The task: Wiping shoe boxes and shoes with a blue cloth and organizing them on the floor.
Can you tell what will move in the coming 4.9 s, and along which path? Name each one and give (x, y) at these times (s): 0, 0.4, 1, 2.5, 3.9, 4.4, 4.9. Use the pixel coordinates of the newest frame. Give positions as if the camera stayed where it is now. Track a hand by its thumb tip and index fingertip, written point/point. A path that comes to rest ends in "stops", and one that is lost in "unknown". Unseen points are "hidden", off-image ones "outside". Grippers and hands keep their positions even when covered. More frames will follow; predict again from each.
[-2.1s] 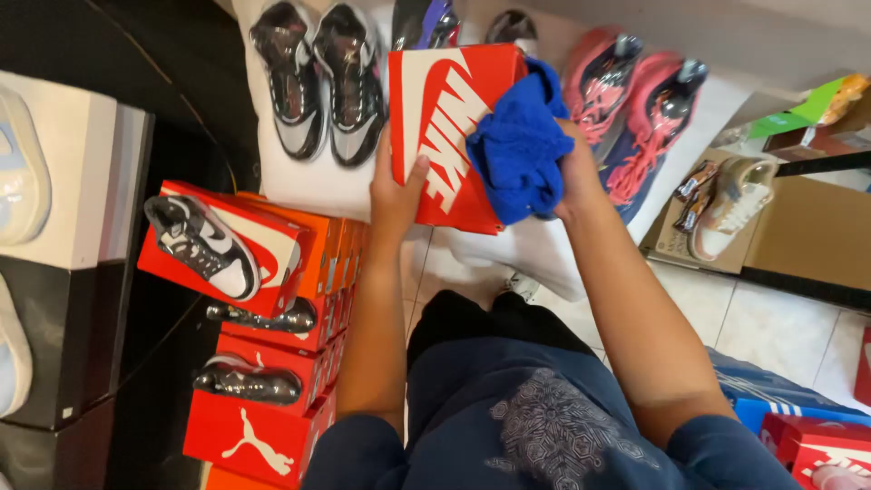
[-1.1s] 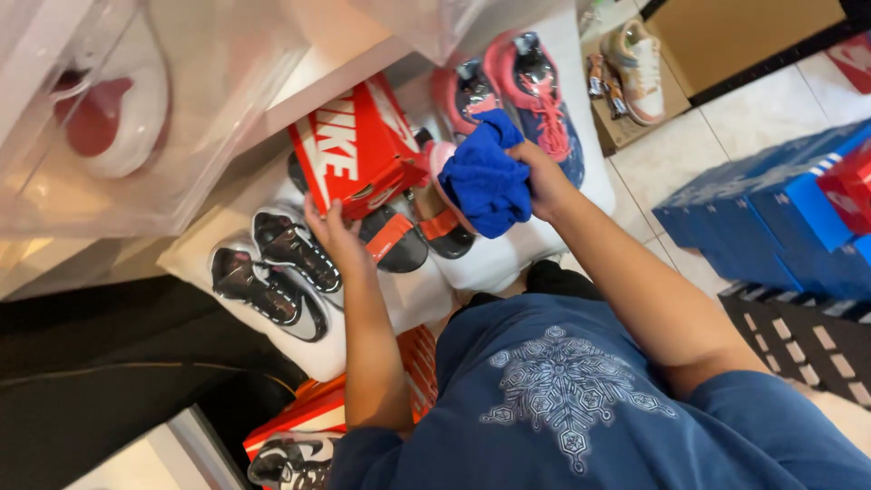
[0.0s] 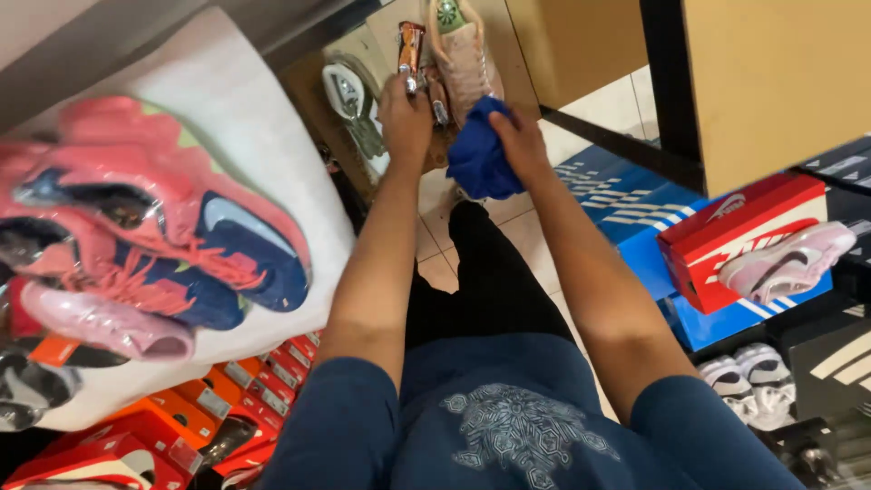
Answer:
blue cloth: (482, 152) (467, 148) (474, 118) (202, 433) (203, 375) (319, 416) outside
brown wrapped snack bar: (410, 54) (396, 54) (415, 79) (30, 470) hidden hidden hidden
brown wrapped snack bar: (437, 97) (437, 97) (426, 83) (36, 473) hidden hidden hidden
left hand: (417, 93)/(407, 72) (403, 78)/(386, 67) (433, 88)/(420, 90) (78, 468)/(66, 431) (164, 410)/(143, 364) (289, 419)/(284, 402) outside
right hand: (494, 114)/(492, 113) (477, 114)/(479, 121) (487, 88)/(488, 75) (192, 377)/(176, 356) (221, 333)/(222, 324) (343, 424)/(371, 370) outside/(667, 465)

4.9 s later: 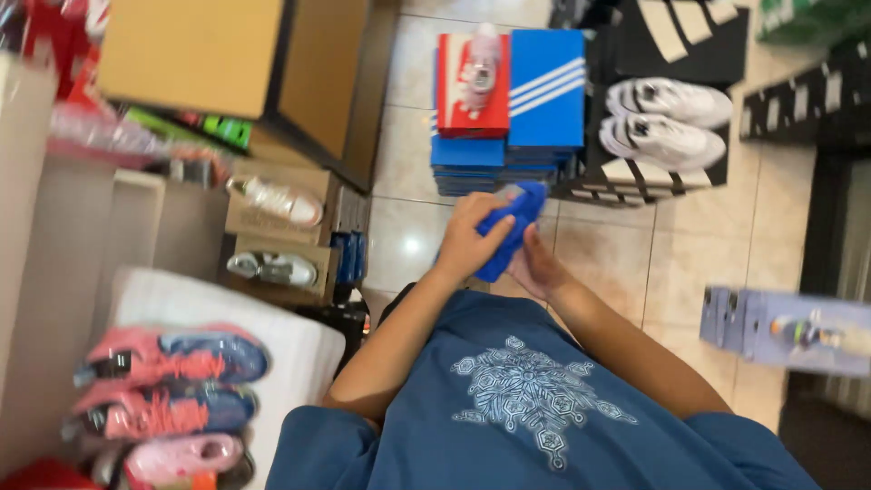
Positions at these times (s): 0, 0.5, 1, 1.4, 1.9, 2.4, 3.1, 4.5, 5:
blue cloth: (510, 227) (587, 206) (597, 134) (570, 58) (563, 42) (567, 56) (574, 43) (577, 121) (573, 161)
left hand: (514, 220)/(510, 207) (580, 172)/(589, 161) (508, 155)/(507, 154) (556, 86)/(559, 83) (516, 47)/(528, 41) (544, 43)/(536, 41) (544, 38)/(538, 34) (544, 39)/(538, 34) (551, 47)/(538, 43)
right hand: (540, 217)/(499, 201) (602, 199)/(596, 199) (593, 135)/(608, 136) (558, 95)/(568, 67) (528, 74)/(549, 46) (532, 83)/(574, 59) (570, 34)/(576, 42) (569, 119)/(590, 128) (575, 154)/(566, 165)

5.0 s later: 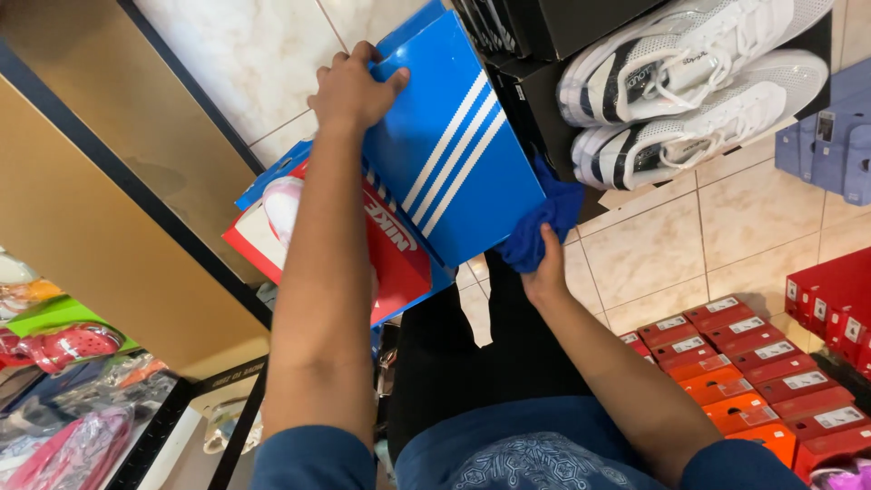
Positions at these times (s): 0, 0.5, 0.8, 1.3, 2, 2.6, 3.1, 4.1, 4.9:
blue cloth: (544, 218) (559, 245) (630, 363) outside outside outside outside outside outside
blue Adidas shoe box: (449, 143) (463, 164) (514, 288) outside outside outside outside outside outside
left hand: (404, 70)/(376, 55) (421, 102)/(381, 72) (442, 189)/(390, 137) (632, 410)/(559, 312) (746, 188)/(665, 124) outside outside outside outside
right hand: (544, 224)/(534, 211) (562, 208)/(534, 184) (668, 334)/(657, 276) outside outside outside outside outside outside

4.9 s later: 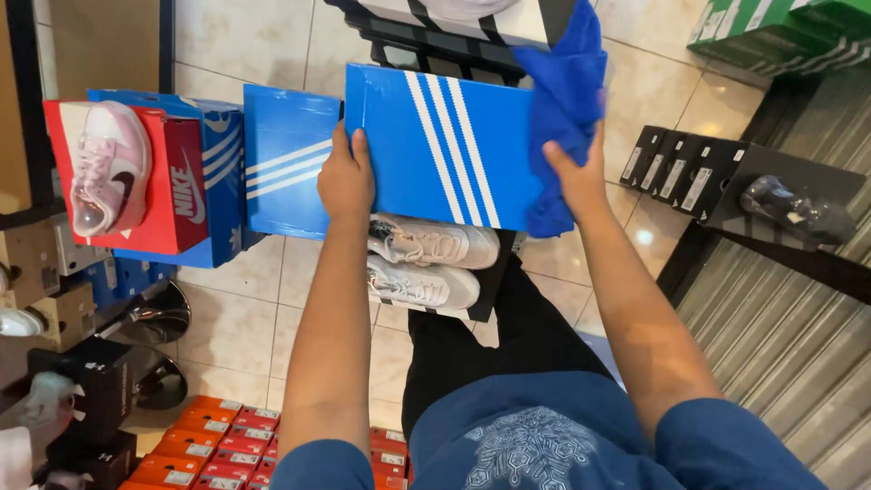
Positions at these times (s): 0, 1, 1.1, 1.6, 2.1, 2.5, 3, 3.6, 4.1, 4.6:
blue cloth: (563, 116) (450, 181) (488, 188) (408, 257) (479, 151) (459, 102) (397, 64) (592, 171) (678, 148) (430, 11)
blue Adidas shoe box: (446, 147) (458, 148) (461, 146) (456, 151) (455, 151) (448, 158) (448, 151) (462, 150) (447, 137) (469, 122)
left hand: (357, 131)/(346, 123) (357, 134)/(352, 119) (360, 134)/(355, 119) (349, 138)/(352, 122) (352, 136)/(352, 123) (354, 141)/(352, 123) (348, 139)/(352, 125) (358, 138)/(344, 114) (317, 37)/(331, 21) outside
right hand: (524, 136)/(584, 97) (467, 185)/(460, 173) (513, 191)/(501, 177) (420, 256)/(422, 258) (449, 234)/(467, 200) (461, 148)/(458, 106) (411, 63)/(432, 54) (597, 158)/(590, 149) (682, 191)/(702, 164) (370, 79)/(380, 78)

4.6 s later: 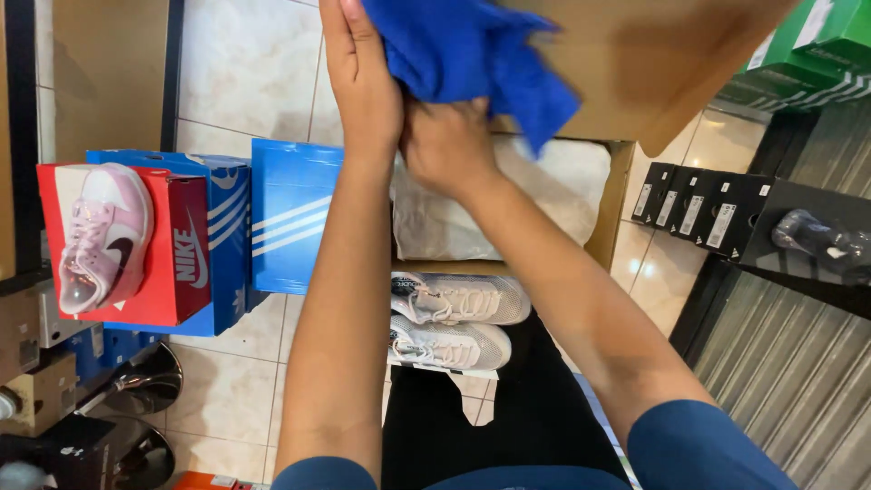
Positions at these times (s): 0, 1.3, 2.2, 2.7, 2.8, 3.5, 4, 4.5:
blue cloth: (470, 57) (639, 39) (590, 299) (649, 249) (635, 270) outside outside outside
blue Adidas shoe box: (524, 170) (517, 152) (590, 154) (551, 187) (552, 188) outside outside outside
left hand: (348, 5)/outside (345, 19)/outside (285, 182)/(339, 160) (449, 180)/(406, 184) (459, 172)/(408, 178) outside/(507, 450) outside outside
right hand: (404, 129)/(413, 127) (548, 39)/(557, 59) (643, 291)/(625, 298) (622, 242)/(619, 196) (611, 242)/(605, 204) outside outside outside

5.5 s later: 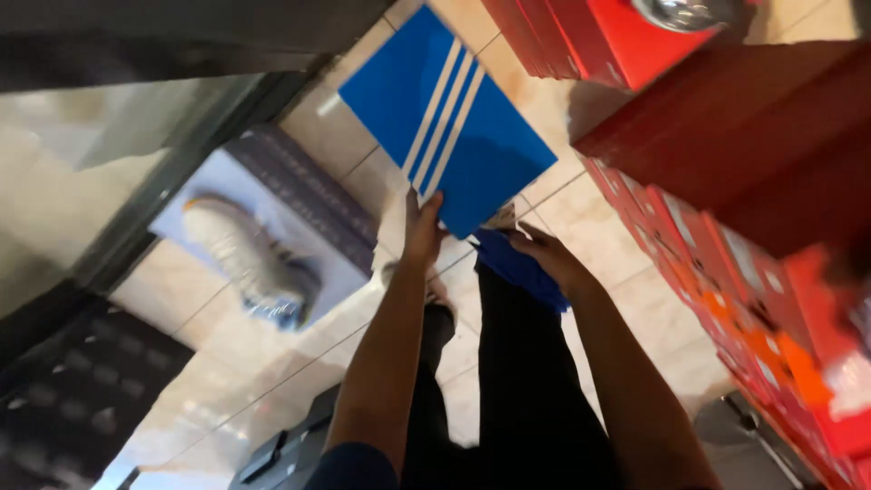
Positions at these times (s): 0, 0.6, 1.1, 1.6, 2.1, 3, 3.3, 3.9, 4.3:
blue cloth: (520, 268) (498, 159) (510, 214) outside outside outside outside outside outside
blue Adidas shoe box: (446, 120) (474, 58) (440, 39) (440, 39) (440, 39) hidden hidden hidden hidden
left hand: (442, 189)/(412, 184) (468, 98)/(439, 87) (484, 198)/(488, 180) outside outside outside outside outside outside
right hand: (506, 236)/(515, 223) (500, 107)/(500, 108) (517, 180)/(517, 191) outside/(429, 444) outside outside outside outside outside

